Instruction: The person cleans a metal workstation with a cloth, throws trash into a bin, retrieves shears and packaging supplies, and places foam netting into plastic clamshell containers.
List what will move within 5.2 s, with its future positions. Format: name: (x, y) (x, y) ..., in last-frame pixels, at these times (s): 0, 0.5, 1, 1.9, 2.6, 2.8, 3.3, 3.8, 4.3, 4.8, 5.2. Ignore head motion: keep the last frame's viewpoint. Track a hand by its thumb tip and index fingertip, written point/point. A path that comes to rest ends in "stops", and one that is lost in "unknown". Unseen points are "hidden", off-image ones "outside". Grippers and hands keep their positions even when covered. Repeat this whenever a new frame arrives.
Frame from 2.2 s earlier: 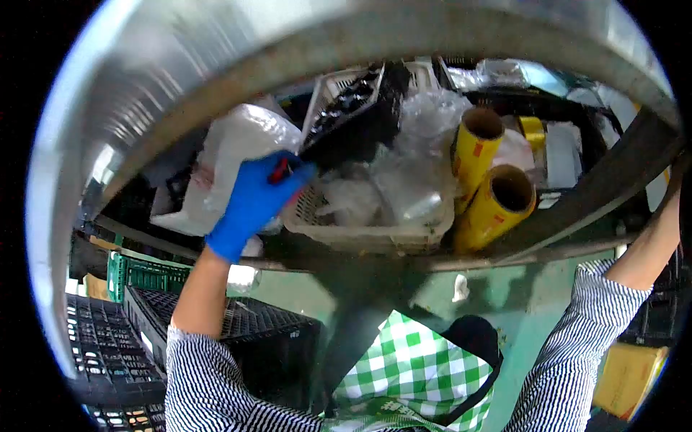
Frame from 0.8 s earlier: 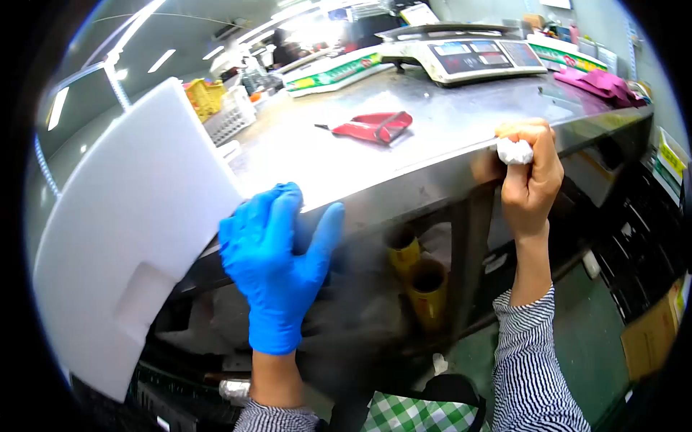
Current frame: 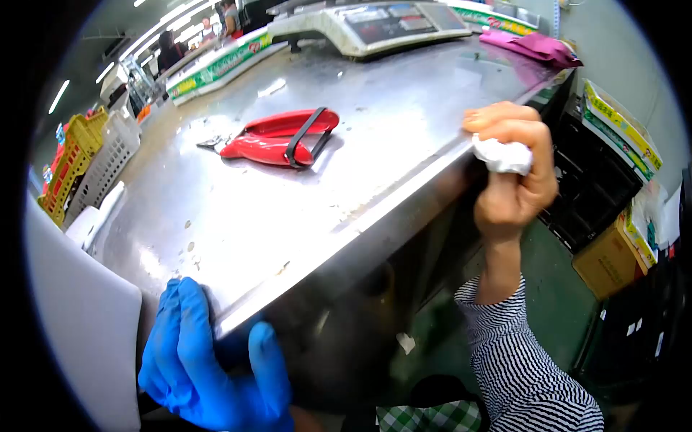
crumpled white tissue: (503, 154) (500, 179) (460, 145) (491, 59) (443, 75) (445, 56) (452, 54) stops
clear plastic clamshell container: hidden hidden (381, 8) (381, 8) (381, 8) (381, 8) (381, 8) (381, 8) (367, 16) (361, 7) (365, 6)
left hand: (239, 317)/(191, 293) (223, 349)/(202, 315) (210, 353)/(187, 310) (217, 365)/(198, 313) (218, 348)/(183, 303) (126, 194)/(128, 136) (411, 125)/(302, 122) (399, 115)/(306, 115) (356, 87)/(308, 90) (393, 102)/(314, 108) (390, 105)/(315, 111)
right hand: (491, 140)/(488, 136) (481, 129)/(473, 126) (476, 86)/(468, 78) (502, 35)/(499, 29) (452, 38)/(441, 25) (455, 7)/outside outside (413, 13)/outside (393, 10)/(398, 20) outside/(386, 14) (389, 1)/(387, 4)

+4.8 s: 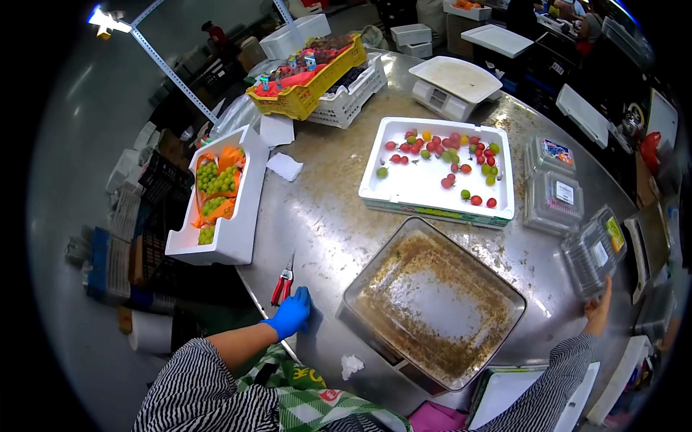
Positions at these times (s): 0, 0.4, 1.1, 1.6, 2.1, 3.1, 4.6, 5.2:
red-handled shears: (284, 282) (284, 282) (284, 282) (265, 262) (254, 262) (264, 263) stops
clear plastic clamshell container: (595, 254) (606, 254) (233, 190) (265, 223) (265, 221) (292, 208) (298, 188) (296, 225)
clear plastic clamshell container: hidden hidden hidden hidden hidden hidden (293, 196) (275, 286)
white foam netting sleeve: (284, 166) (284, 166) (284, 166) (284, 166) (284, 166) (284, 166) (184, 197) (203, 253)
left hand: (304, 328)/(306, 300) (303, 327)/(304, 301) (295, 319)/(293, 294) (253, 282)/(260, 270) (243, 258)/(244, 242) (249, 188)/(256, 175) (173, 191)/(182, 182) (196, 238)/(206, 232)
right hand: (609, 277)/(600, 286) (619, 285)/(616, 283) (251, 245)/(248, 237) (257, 248)/(266, 239) (248, 263)/(253, 258) (242, 234)/(251, 230) (245, 207)/(243, 208) (235, 329)/(231, 324)

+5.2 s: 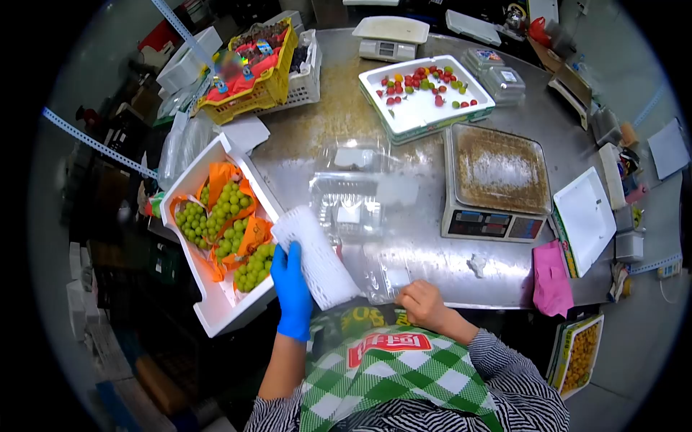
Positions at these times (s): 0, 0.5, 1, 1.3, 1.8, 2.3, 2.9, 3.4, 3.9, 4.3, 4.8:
clear plastic clamshell container: (391, 243) (419, 247) stops
white foam netting sleeve: (316, 257) (379, 261) (353, 313) (302, 344) (329, 375) (326, 361) (358, 374) (349, 402) (356, 421) (383, 361) (419, 350)
left hand: (297, 245)/(298, 234) (363, 261)/(358, 247) (346, 308)/(355, 303) (300, 337)/(307, 329) (325, 365)/(326, 344) (318, 338)/(321, 329) (341, 377)/(351, 361) (362, 385)/(366, 373) (326, 392)/(336, 400) (349, 323)/(360, 330) (398, 321)/(401, 327)
right hand: (406, 305)/(403, 301) (408, 303)/(411, 275) (370, 325)/(367, 310) (317, 359)/(309, 343) (343, 383)/(335, 366) (342, 380)/(339, 360) (372, 366)/(375, 358) (351, 394)/(346, 366) (367, 422)/(372, 414) (509, 309)/(529, 295) (577, 262)/(579, 255)

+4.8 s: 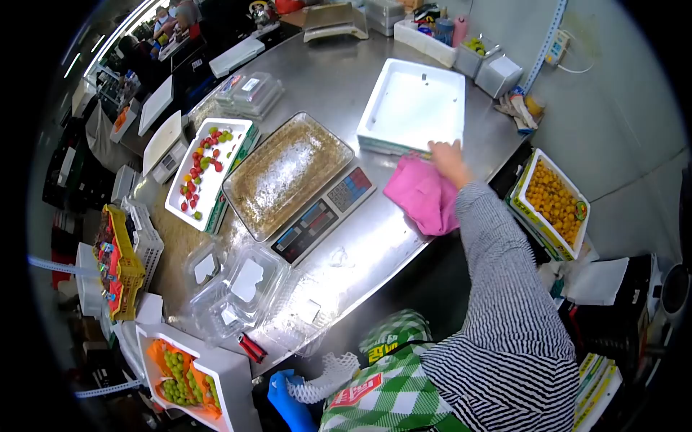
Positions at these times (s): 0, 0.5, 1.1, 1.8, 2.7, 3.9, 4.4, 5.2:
white foam netting sleeve: (324, 379) (334, 350) (341, 360) (314, 364) (445, 189) (351, 365) (384, 394) (409, 417)
empty white foam trays with green sides: (413, 108) (457, 105) (457, 105) (457, 105) (457, 105) (211, 332) (273, 404) outside
pink cleaning cloth: (422, 195) (431, 194) (427, 158) (480, 221) (491, 209) (411, 73) (370, 124) (405, 125)
left hand: (276, 375)/(288, 375) (295, 350)/(304, 351) (304, 361)/(311, 361) (273, 357)/(283, 356) (433, 140)/(421, 150) (300, 400)/(291, 399) (355, 427)/(352, 415) outside/(381, 431)
right hand: (438, 154)/(434, 146) (410, 227)/(407, 200) (407, 161)/(410, 143) (498, 208)/(495, 198) (497, 200)/(487, 201) (409, 63)/(412, 62) (374, 128)/(370, 136) (410, 127)/(397, 113)

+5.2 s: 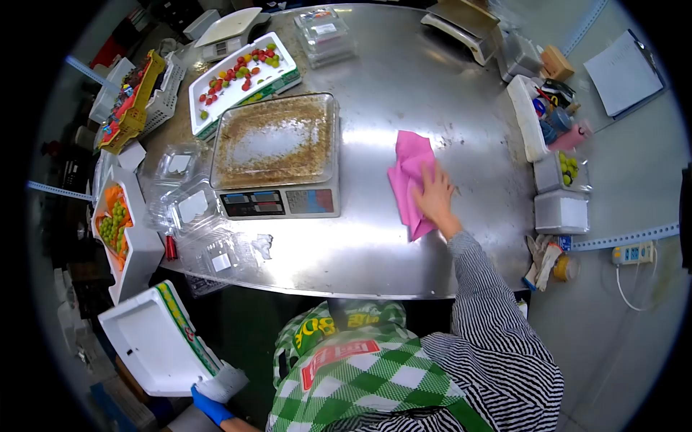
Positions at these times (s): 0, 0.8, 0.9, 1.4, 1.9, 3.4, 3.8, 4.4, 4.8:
white foam netting sleeve: (223, 383) hidden hidden hidden hidden (206, 376) (208, 385) (222, 378) (223, 373)
empty white foam trays with green sides: (157, 340) hidden hidden hidden hidden (134, 351) (134, 370) (155, 364) (156, 351)
pink cleaning cloth: (417, 184) (380, 99) (393, 82) (504, 151) (450, 313) (366, 246) (366, 246) (366, 246) (351, 230)
digital scale with stained steel pan: (276, 154) (276, 154) (276, 154) (276, 154) (276, 154) (278, 159) (299, 150) (413, 130) (413, 130)
right hand: (418, 190)/(420, 167) (379, 100)/(367, 90) (394, 82)/(387, 73) (505, 154)/(514, 146) (453, 324)/(456, 312) (329, 143)/(319, 148) (352, 135)/(344, 134) (499, 150)/(504, 147) (346, 244)/(333, 232)

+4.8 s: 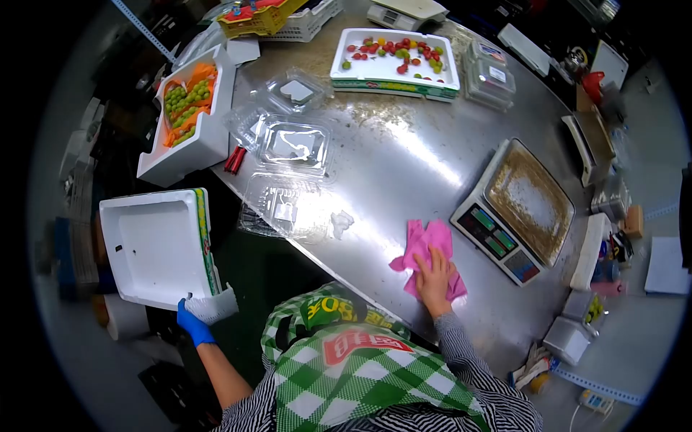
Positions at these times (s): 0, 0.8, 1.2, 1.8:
white foam netting sleeve: (213, 307) (228, 361) (222, 319) (219, 329)
empty white foam trays with green sides: (158, 248) (164, 327) (169, 277) (171, 288)
pink cleaning cloth: (428, 260) (362, 139) (341, 217) (380, 240)
left hand: (183, 298)/(188, 292) (200, 363)/(204, 356) (195, 316)/(202, 309) (194, 325)/(199, 319)
right hand: (418, 270)/(416, 254) (355, 145)/(346, 133) (329, 235)/(324, 217) (385, 238)/(378, 230)

